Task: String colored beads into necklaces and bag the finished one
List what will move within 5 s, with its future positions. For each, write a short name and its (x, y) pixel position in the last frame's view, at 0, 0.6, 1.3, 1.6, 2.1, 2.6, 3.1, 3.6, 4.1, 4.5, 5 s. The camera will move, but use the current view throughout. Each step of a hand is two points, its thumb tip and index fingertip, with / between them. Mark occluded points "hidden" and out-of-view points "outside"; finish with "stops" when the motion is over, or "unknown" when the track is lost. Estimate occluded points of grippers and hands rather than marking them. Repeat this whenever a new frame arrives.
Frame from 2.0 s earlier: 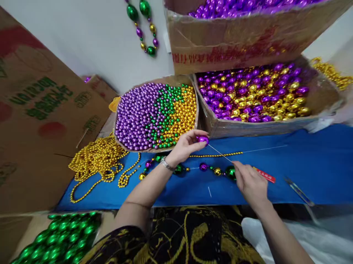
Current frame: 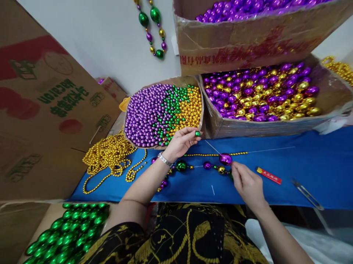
long thin beading needle: (218, 153) (221, 154) (243, 148) (249, 146) (226, 146) (227, 152) (220, 150) (219, 152) (221, 153) (227, 150) (216, 150)
large purple oval bead: (226, 158) (228, 159) (249, 158) (254, 158) (237, 158) (233, 157) (231, 158) (227, 159) (225, 160) (232, 159) (224, 161)
small green bead: (198, 133) (206, 138) (243, 150) (248, 149) (229, 150) (223, 151) (223, 151) (220, 153) (222, 154) (228, 154) (218, 154)
large gold oval bead: hidden hidden hidden (256, 103) (212, 133) (213, 142) (210, 143) (208, 143) (214, 147) (226, 146) (213, 147)
left hand: (196, 132)/(197, 131) (207, 138)/(205, 135) (252, 109)/(256, 104) (257, 110)/(265, 105) (216, 138)/(217, 127) (217, 150)/(220, 135) (215, 149)/(211, 139) (214, 149)/(209, 139) (217, 159)/(220, 139) (166, 126)/(169, 128) (193, 129)/(195, 128)
right hand: (233, 168)/(230, 164) (236, 169)/(231, 164) (257, 166)/(251, 163) (261, 166)/(255, 163) (243, 166)/(240, 163) (241, 166)/(238, 161) (237, 165)/(236, 161) (232, 166)/(230, 162) (225, 167)/(224, 165) (232, 167)/(231, 165) (228, 167)/(226, 166)

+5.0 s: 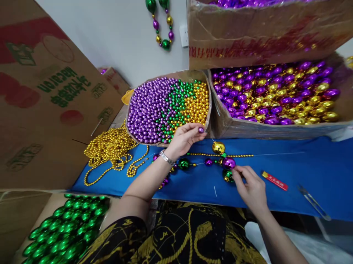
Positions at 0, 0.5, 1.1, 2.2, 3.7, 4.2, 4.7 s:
multicolored bead necklace strand: (185, 164) (185, 164) (185, 163) (188, 165) (172, 170) (169, 172) (166, 174)
long thin beading needle: (221, 151) (221, 153) (254, 165) (276, 152) (291, 147) (261, 151) hidden
large purple oval bead: (229, 163) (228, 163) (253, 170) (244, 175) (191, 169) stops
small green bead: (223, 155) (222, 154) hidden hidden (198, 168) stops
large gold oval bead: (218, 147) (216, 147) (252, 160) hidden (205, 168) stops
small purple bead: (201, 130) (209, 135) hidden hidden (213, 169) stops
left hand: (199, 128)/(201, 127) (210, 135)/(207, 133) (257, 156)/(255, 152) (256, 189)/(258, 166) (152, 171)/(151, 159) unknown
right hand: (234, 170)/(231, 169) (235, 172)/(232, 170) (256, 174)/(257, 167) (260, 166)/(256, 165) (274, 157)/(271, 159) (251, 160)/(247, 159) (220, 174)/(217, 169)

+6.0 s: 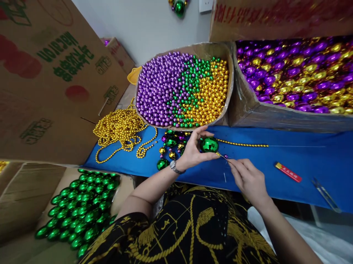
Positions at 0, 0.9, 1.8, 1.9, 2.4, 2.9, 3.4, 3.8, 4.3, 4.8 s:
long thin beading needle: (224, 158) (233, 145) hidden hidden hidden hidden (238, 142) (237, 143) (239, 146) (237, 138)
large green oval bead: (208, 144) (238, 152) (243, 157) (244, 159) (256, 156) (254, 155) (243, 158) (241, 162) stops
small gold bead: hidden (214, 108) (243, 150) (245, 153) hidden hidden hidden hidden hidden hidden
large purple oval bead: hidden hidden hidden hidden hidden (285, 75) (232, 119) (231, 121) (233, 130) (244, 149)
left hand: (220, 160)/(209, 127) (214, 112)/(216, 110) (246, 149)/(245, 148) (249, 152)/(247, 151) (297, 115)/(293, 116) (282, 84)/(289, 75) (233, 116)/(233, 114) (232, 120)/(232, 116) (242, 138)/(236, 126) (202, 114)/(205, 111)
right hand: (231, 165)/(227, 159) (245, 164)/(240, 161) (250, 165)/(246, 161) (252, 166)/(249, 160) (261, 154)/(254, 151) (258, 158)/(252, 151) (247, 160)/(243, 152) (246, 161)/(241, 154) (247, 161)/(243, 153) (247, 160)/(245, 155)

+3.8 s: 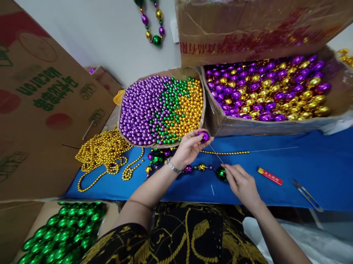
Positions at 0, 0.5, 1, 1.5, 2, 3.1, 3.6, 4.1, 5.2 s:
multicolored bead necklace strand: (163, 161) (163, 161) (163, 161) (163, 161) (163, 161) (171, 163) (173, 160) (182, 158) (192, 183)
long thin beading needle: (217, 155) (218, 158) (215, 149) (213, 152) (216, 151) hidden (324, 158) (345, 171) outside
large green oval bead: (221, 173) (221, 171) (220, 171) (220, 171) (223, 172) (227, 174) (227, 174) (232, 170) (228, 184)
large purple oval bead: (204, 136) (208, 144) (223, 160) (221, 162) (224, 161) hidden hidden (244, 166) (226, 166)
small green bead: hidden hidden hidden (183, 124) (204, 139) hidden hidden (249, 161) hidden
left hand: (203, 136)/(205, 131) (215, 151)/(210, 140) (181, 131)/(184, 127) (183, 126)/(185, 123) (204, 139)/(209, 136) (254, 164)/(252, 166) (250, 164)/(246, 167) (261, 154)/(255, 156) (251, 150)/(245, 152)
right hand: (227, 172)/(222, 165) (227, 171)/(223, 164) (227, 170)/(225, 165) (226, 172)/(223, 167) (230, 172)/(226, 167) (260, 160)/(257, 161) (325, 153)/(322, 162) outside (257, 163)/(254, 160)

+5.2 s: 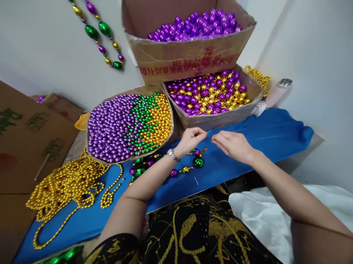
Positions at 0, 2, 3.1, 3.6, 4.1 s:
multicolored bead necklace strand: (172, 172) (170, 186) (161, 187) stops
large green oval bead: (198, 162) (199, 179) hidden hidden hidden
large purple oval bead: (197, 153) (195, 166) hidden hidden hidden
left hand: (209, 135)/(207, 138) (212, 153)/(206, 156) (189, 152)/(199, 150) (191, 150)/(192, 146) (188, 156)/(199, 153)
right hand: (214, 142)/(215, 142) (156, 150)/(158, 149) (192, 154)/(189, 155) (193, 159)/(194, 160) (188, 160)/(188, 162)

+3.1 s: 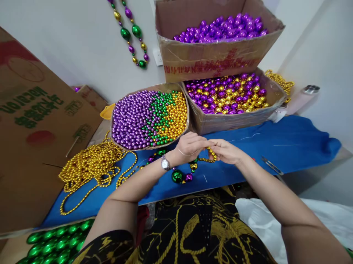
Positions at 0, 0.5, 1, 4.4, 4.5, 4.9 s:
multicolored bead necklace strand: (178, 173) (179, 173) (180, 173) hidden (165, 144) (184, 167)
large purple oval bead: hidden hidden hidden hidden (155, 91) (192, 134)
left hand: (205, 145)/(216, 144) (207, 144)/(208, 141) (204, 148)/(217, 146) unknown

